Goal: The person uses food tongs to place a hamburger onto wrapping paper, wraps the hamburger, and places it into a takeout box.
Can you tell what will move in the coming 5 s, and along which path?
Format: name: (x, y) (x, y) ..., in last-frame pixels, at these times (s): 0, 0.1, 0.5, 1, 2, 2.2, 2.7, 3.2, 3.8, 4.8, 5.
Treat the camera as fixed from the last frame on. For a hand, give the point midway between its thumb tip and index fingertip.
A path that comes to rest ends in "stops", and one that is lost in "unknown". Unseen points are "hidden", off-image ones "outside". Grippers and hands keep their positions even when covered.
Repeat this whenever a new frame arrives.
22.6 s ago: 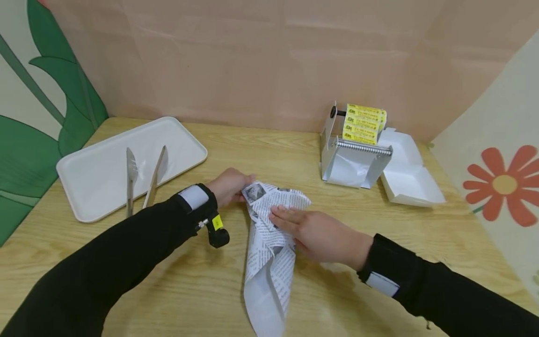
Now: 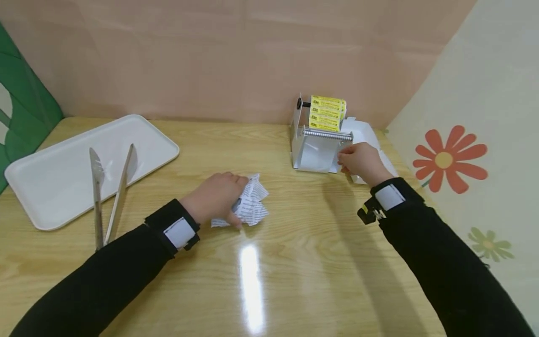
yellow sticker label: hidden hidden hidden hidden hidden hidden (330, 136) (330, 136) (324, 132) (286, 168) (284, 183)
right hand: (348, 157) (346, 161) (337, 153) (346, 145) (347, 147) (347, 148) (346, 152) (347, 155) (344, 135) (299, 162) (297, 175)

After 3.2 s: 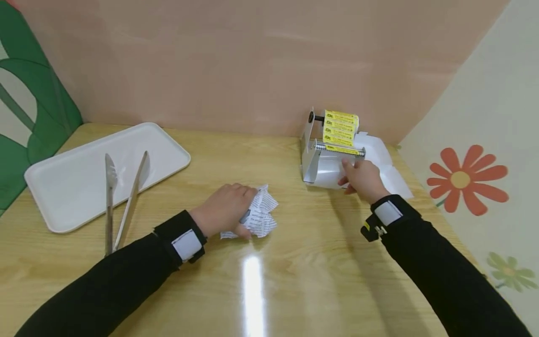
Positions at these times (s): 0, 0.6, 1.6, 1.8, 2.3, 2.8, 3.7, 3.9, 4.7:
hamburger in newsprint-patterned wrapping paper: (257, 213) (257, 211) (258, 212) (258, 211) (253, 199) (249, 196) (246, 197) (246, 194) (248, 198)
yellow sticker label: (341, 149) (335, 145) (296, 180) (294, 195) (284, 199) (273, 201) (245, 216) (244, 214) (254, 211)
left hand: (268, 215) (268, 213) (266, 213) (267, 212) (262, 196) (265, 204) (263, 209) (267, 208) (268, 205)
right hand: (358, 169) (357, 149) (310, 175) (308, 188) (303, 198) (292, 199) (264, 212) (263, 209) (279, 204)

